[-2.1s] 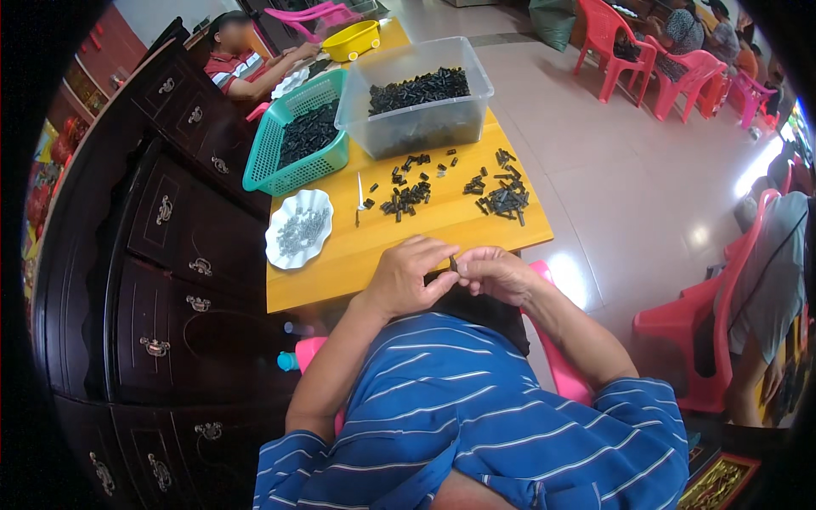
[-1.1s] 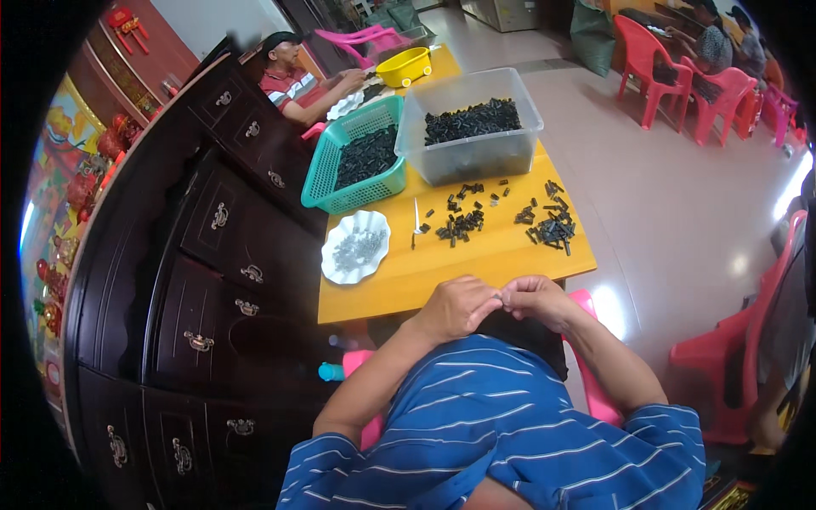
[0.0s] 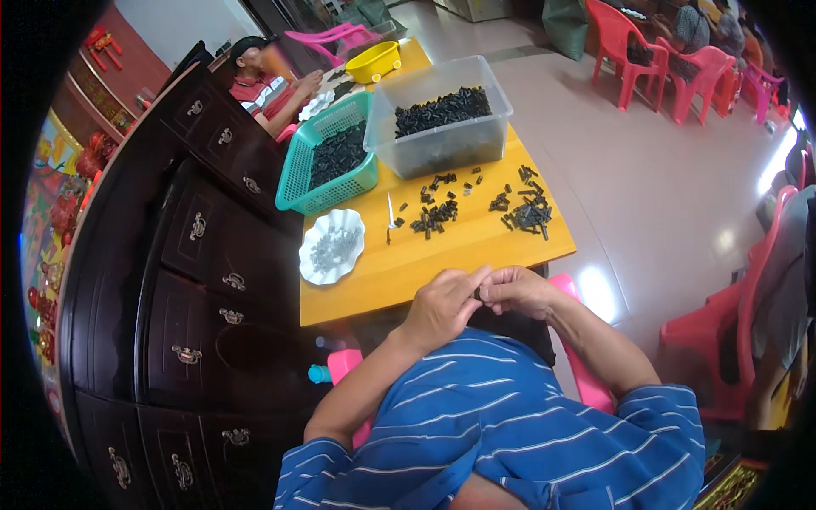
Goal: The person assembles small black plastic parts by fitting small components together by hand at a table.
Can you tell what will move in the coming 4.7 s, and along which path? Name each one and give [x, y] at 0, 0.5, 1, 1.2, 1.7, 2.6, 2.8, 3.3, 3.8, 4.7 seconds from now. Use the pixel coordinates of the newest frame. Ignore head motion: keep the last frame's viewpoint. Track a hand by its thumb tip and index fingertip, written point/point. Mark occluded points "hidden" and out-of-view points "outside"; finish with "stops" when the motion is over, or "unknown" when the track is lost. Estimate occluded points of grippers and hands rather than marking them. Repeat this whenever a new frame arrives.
small black plastic assembly: [478, 293] [479, 295] [477, 289] [476, 295] [479, 294] [460, 275] hidden hidden hidden hidden
small black plastic part: hidden hidden hidden hidden hidden hidden hidden hidden [423, 234] [461, 279]
left hand: [479, 304]/[488, 269] [476, 303]/[487, 273] [477, 300]/[483, 262] [473, 305]/[479, 279] [476, 302]/[482, 284] [461, 289]/[465, 268] [441, 305]/[451, 304] [358, 198]/[355, 174] [433, 239]/[430, 230] [470, 281]/[472, 271]
right hand: [482, 291]/[484, 296] [483, 292]/[484, 295] [482, 293]/[484, 297] [481, 298]/[482, 301] [485, 292]/[488, 296] [489, 277]/[486, 277] [494, 269]/[492, 269] [490, 271]/[489, 271] unknown

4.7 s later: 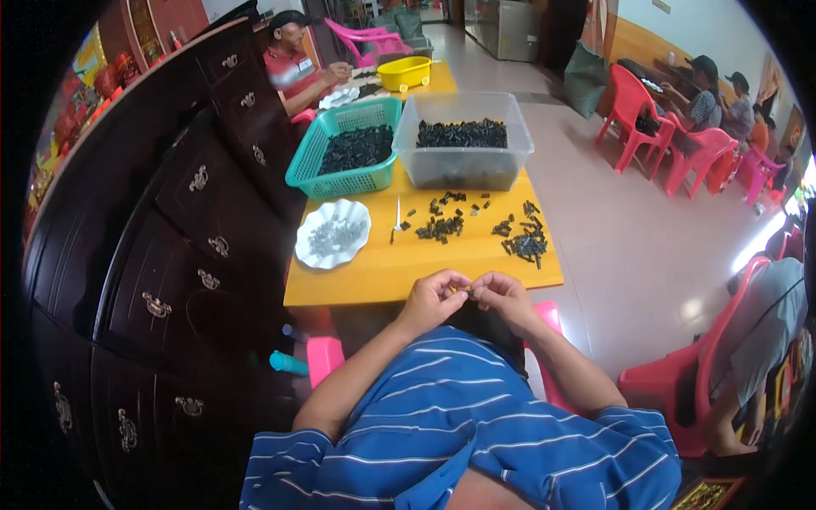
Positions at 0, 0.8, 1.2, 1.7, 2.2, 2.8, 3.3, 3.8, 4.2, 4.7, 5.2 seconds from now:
small black plastic part: [456, 291] [467, 295] [469, 293] [468, 290] [469, 294] [470, 295] [470, 296] [461, 280] [450, 270] [448, 268] [443, 268]
left hand: [465, 294]/[467, 285] [463, 296]/[465, 293] [462, 293]/[466, 290] [462, 289]/[465, 287] [465, 295]/[468, 292] [465, 294]/[469, 291] [467, 296]/[473, 288] [458, 284]/[465, 283] [446, 275]/[450, 272] [444, 273]/[447, 270] [440, 272]/[442, 270]
right hand: [478, 291]/[474, 289] [477, 295]/[475, 292] [478, 295]/[476, 293] [476, 292]/[474, 290] [478, 294]/[478, 291] [474, 298]/[476, 294] [473, 300]/[477, 293] [475, 259]/[477, 252] [469, 230]/[466, 224] [464, 233]/[466, 230] [466, 255]/[468, 253]

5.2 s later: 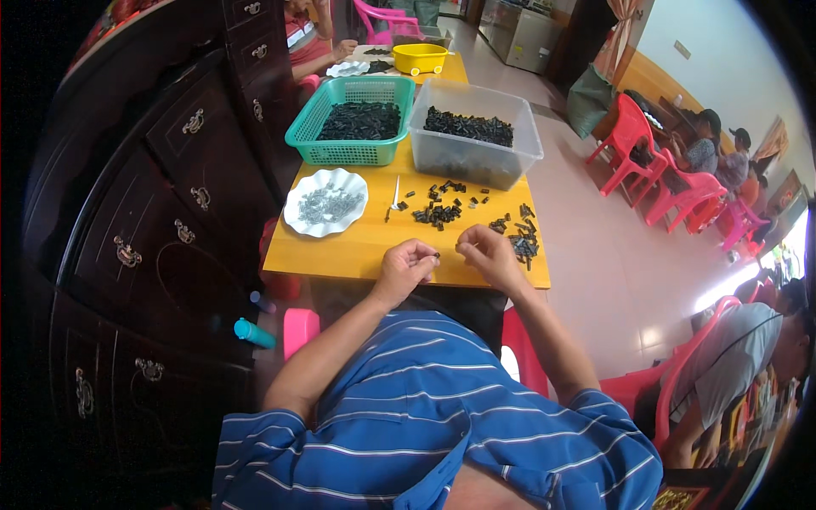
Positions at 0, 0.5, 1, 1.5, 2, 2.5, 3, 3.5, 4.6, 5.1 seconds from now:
small black plastic cap: [460, 247] [446, 258] [445, 263] [443, 267] hidden hidden hidden hidden hidden hidden
left hand: [433, 259]/[435, 257] [432, 257]/[439, 254] [435, 263]/[440, 260] [434, 265]/[439, 266] [440, 266]/[445, 255] [446, 277]/[446, 259] [442, 273]/[443, 259] [443, 273]/[446, 261] [380, 174]/[386, 160] [402, 253]/[405, 250]
right hand: [462, 246]/[463, 244] [452, 258]/[451, 256] [450, 265]/[451, 263] [448, 269]/[449, 265] [449, 267]/[441, 273] [452, 262]/[440, 267] [455, 261]/[438, 266] [448, 264]/[439, 273] [469, 294]/[458, 296] [620, 439]/[604, 457]

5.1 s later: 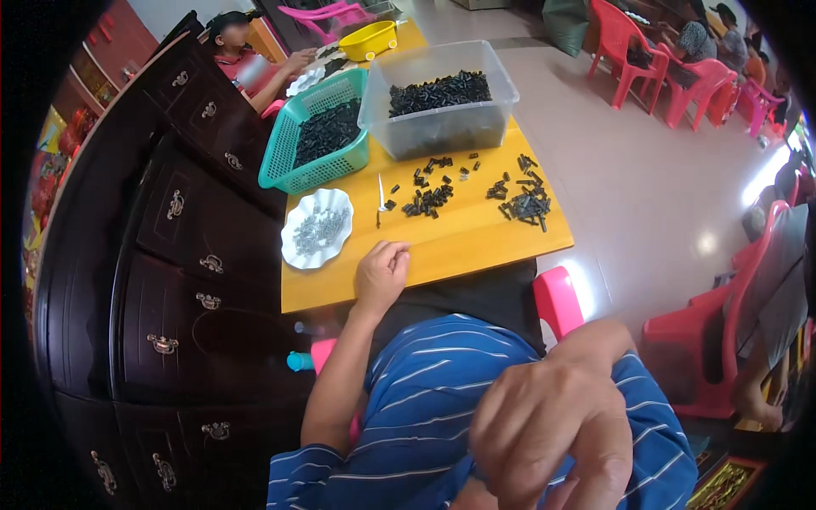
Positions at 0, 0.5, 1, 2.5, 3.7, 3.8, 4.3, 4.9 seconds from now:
right hand: outside outside outside [461, 169]/[452, 165] [447, 171]/[449, 171] stops

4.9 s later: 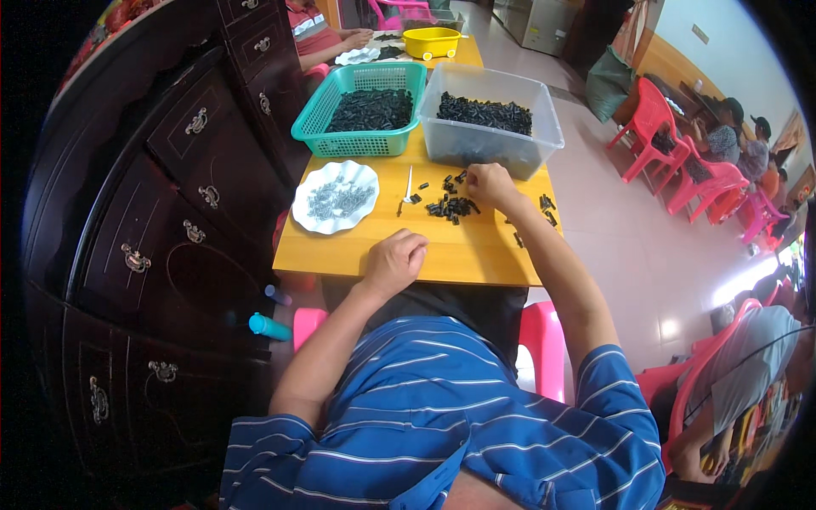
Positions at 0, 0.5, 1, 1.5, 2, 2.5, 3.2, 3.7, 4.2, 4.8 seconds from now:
small black plastic part: hidden hidden [430, 233] [424, 237] [427, 237] [429, 235] [430, 239] [430, 246] stops
right hand: [471, 184]/[471, 183] [473, 187]/[473, 182] [428, 223]/[429, 219] [435, 220]/[435, 223] [471, 187]/[472, 184] [469, 187]/[477, 181] [437, 241]/[441, 241] [437, 246]/[439, 245] [439, 253]/[441, 248] [438, 245]/[442, 245]

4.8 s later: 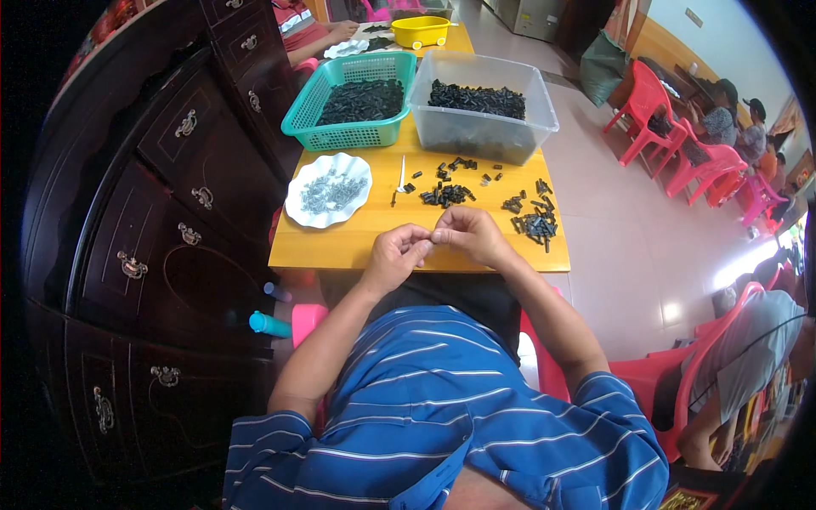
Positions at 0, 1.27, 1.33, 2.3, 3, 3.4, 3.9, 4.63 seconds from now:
right hand: [434, 234]/[438, 234] [435, 239]/[437, 238] [436, 239]/[438, 238] [472, 196]/[479, 193] [459, 237]/[456, 230] [451, 237]/[451, 237] [450, 239]/[449, 238] [445, 245]/[449, 245]

